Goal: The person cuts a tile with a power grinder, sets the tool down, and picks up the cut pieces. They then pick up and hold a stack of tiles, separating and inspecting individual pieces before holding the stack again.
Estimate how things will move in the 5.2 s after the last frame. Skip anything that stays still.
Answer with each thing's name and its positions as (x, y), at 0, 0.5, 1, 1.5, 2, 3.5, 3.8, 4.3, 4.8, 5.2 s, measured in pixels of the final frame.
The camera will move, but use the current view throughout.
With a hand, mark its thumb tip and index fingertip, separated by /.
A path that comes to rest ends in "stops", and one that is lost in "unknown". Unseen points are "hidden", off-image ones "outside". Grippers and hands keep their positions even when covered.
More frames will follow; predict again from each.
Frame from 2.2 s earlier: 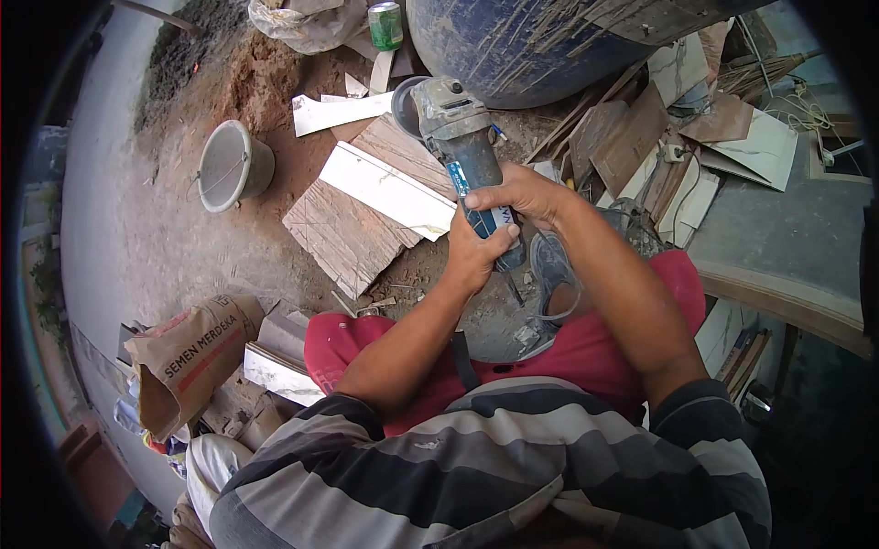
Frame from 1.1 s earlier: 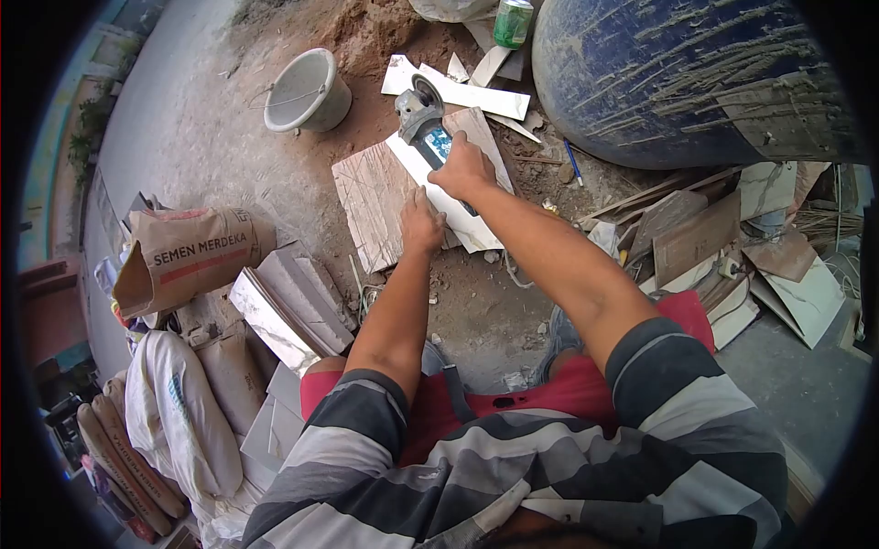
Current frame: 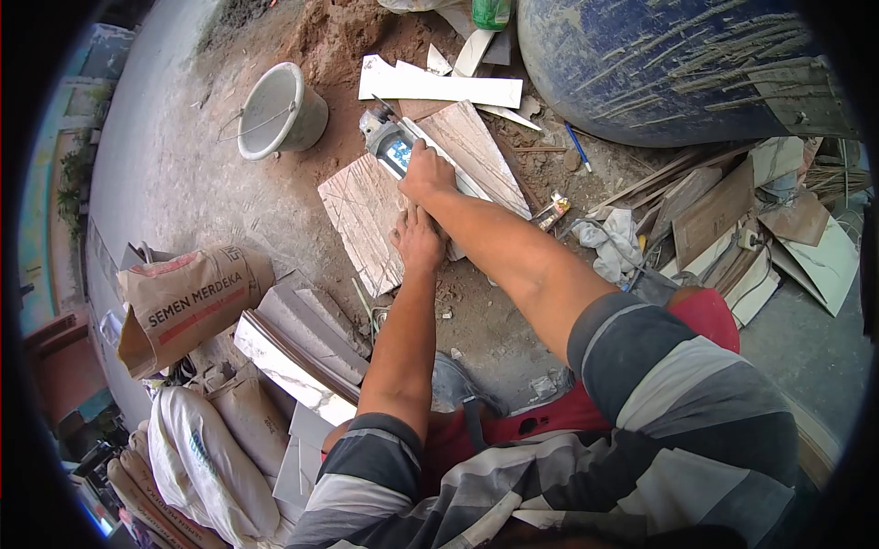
angle grinder: (393, 147) (394, 144) (393, 144) (395, 148) (402, 155) (415, 163) (416, 164) (421, 171) (426, 176) (432, 181)
right hand: (409, 180)/(422, 152) (408, 179)/(423, 151) (405, 180)/(424, 151) (405, 183)/(425, 153) (414, 190)/(431, 160) (424, 201)/(445, 172) (426, 202)/(446, 173) (431, 207)/(452, 178) (437, 215)/(457, 184) (445, 221)/(462, 190)

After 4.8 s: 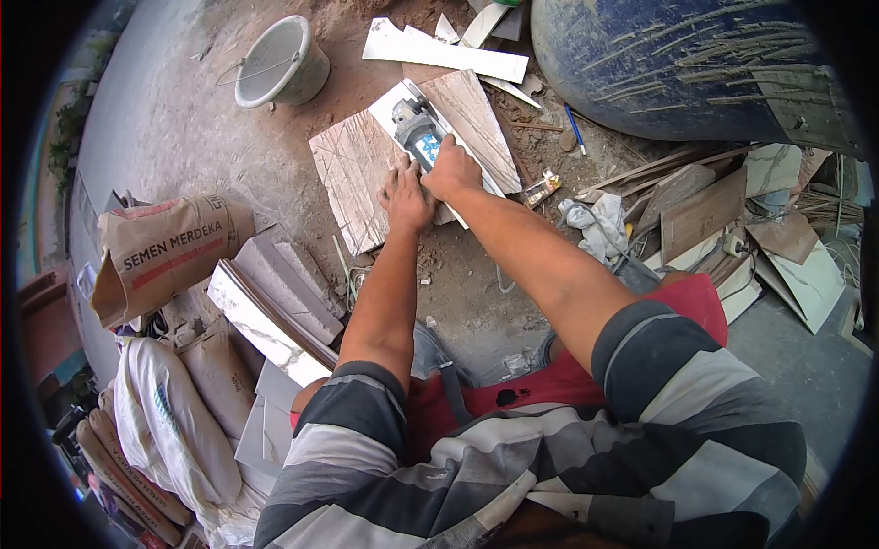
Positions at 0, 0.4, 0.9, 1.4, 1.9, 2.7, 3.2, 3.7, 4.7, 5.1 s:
angle grinder: (422, 136) (427, 141) (433, 149) (442, 162) (451, 172) (464, 190) (472, 201) (481, 211) (495, 228) (498, 234)
right hand: (428, 176)/(452, 147) (435, 182)/(456, 154) (441, 193)/(463, 163) (448, 203)/(472, 175) (459, 214)/(483, 186) (472, 230)/(494, 203) (481, 243)/(503, 215) (491, 253)/(511, 225) (503, 271)/(522, 243) (507, 276)/(525, 247)

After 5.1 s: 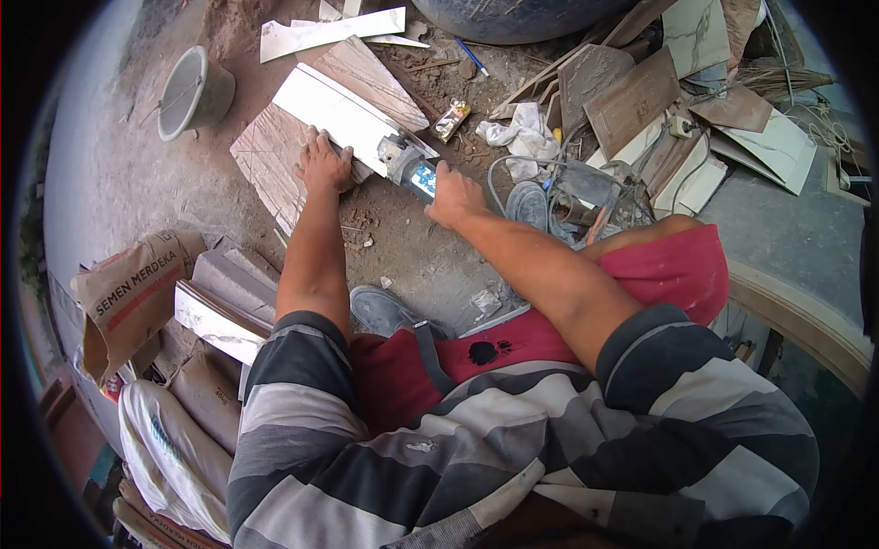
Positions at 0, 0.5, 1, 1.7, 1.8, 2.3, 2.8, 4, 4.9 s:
angle grinder: (413, 169) (422, 175) (428, 181) (441, 152) (437, 130) (400, 95) (387, 92) (428, 70) (427, 80)
right hand: (435, 208)/(445, 174) (443, 214)/(454, 182) (449, 222)/(462, 190) (446, 199)/(470, 165) (438, 176)/(468, 143) (401, 144)/(433, 114) (386, 131)/(415, 106) (444, 109)/(461, 82) (444, 117)/(457, 90)

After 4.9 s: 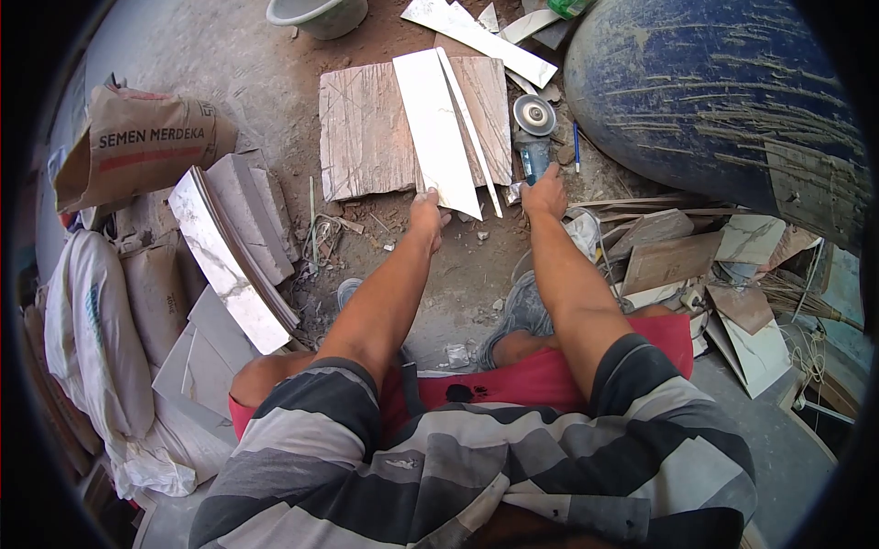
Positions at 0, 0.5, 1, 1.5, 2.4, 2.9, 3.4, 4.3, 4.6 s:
white tile with gold vein: (435, 133) (414, 118) (351, 75) (170, 221) (216, 274) (216, 272) (206, 258) (177, 265) (190, 219)
left hand: (431, 187)/(437, 189) (396, 139)/(407, 140) (318, 83)/(331, 89) (151, 269)/(168, 251) (233, 326)/(236, 321) (247, 303)/(206, 317) (253, 281)/(196, 290) (218, 298)/(181, 303) (218, 263)/(172, 219)
right hand: (526, 187)/(552, 172) (527, 185)/(548, 170) (523, 184)/(549, 172) (523, 188)/(551, 165) (527, 191)/(556, 168) (527, 190)/(556, 168) (525, 190)/(554, 169) (545, 185)/(567, 158) (306, 162)/(313, 121)

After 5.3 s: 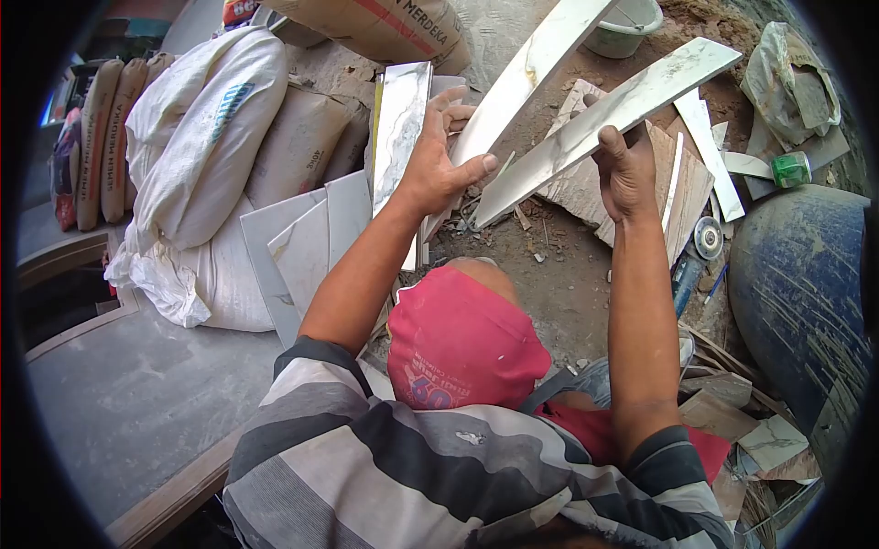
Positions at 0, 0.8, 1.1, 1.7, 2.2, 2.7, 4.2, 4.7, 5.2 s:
white tile with gold vein: (515, 85) (408, 128) (405, 144) hidden hidden hidden hidden hidden hidden
white tile strip with grey veins: (604, 124) (625, 135) (584, 69) (395, 137) (399, 138) (402, 137) (398, 161) (394, 160) (392, 151)
stack of white tile strips: (401, 137) (401, 137) (401, 137) (401, 137) (401, 137) (401, 137) (401, 137) (401, 137) (412, 159)
left hand: (497, 164)/(459, 91) (469, 169)/(417, 113) (543, 195)/(511, 100) (416, 195)/(356, 169) (424, 199)/(361, 168) (424, 204)/(366, 160) (380, 201)/(326, 183) (427, 201)/(359, 165) (417, 203)/(361, 164)
right hand: (601, 130)/(605, 99) (627, 153)/(618, 109) (557, 121)/(546, 69) (625, 164)/(621, 133) (641, 163)/(636, 140) (660, 161)/(647, 144) (717, 167)/(701, 127) unknown

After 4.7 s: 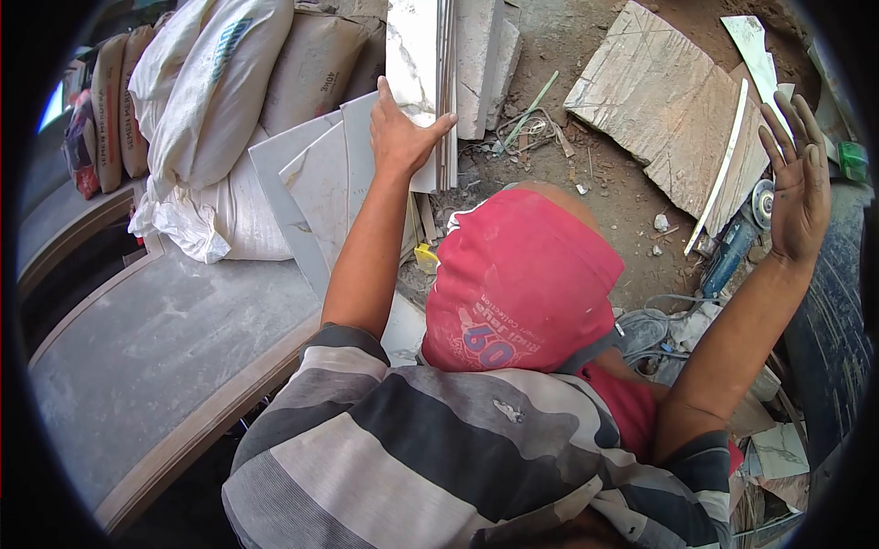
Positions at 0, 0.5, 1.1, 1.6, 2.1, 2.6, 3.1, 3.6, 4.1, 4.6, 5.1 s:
white tile with gold vein: hidden hidden hidden hidden hidden hidden hidden hidden (716, 113) (707, 142) (698, 149)
white tile strip with grey veins: (412, 75) (411, 66) (412, 69) (400, 72) (413, 65) (393, 62) (498, 54) (642, 74) (608, 60) (566, 44) (560, 42)
stack of white tile strips: (433, 82) (431, 75) (431, 77) (420, 79) (431, 77) (409, 78) (460, 50) (661, 84) (700, 128) (707, 157) (704, 170)
left hand: (452, 119)/(374, 83) (442, 121)/(378, 82) (444, 122)/(380, 78) (428, 122)/(374, 76) (445, 123)/(382, 80) (422, 115)/(370, 76) (451, 84)/(463, 29) (690, 88)/(663, 23) (569, 31)/(637, 55) (581, 87)/(551, 44) (574, 77)/(546, 45)

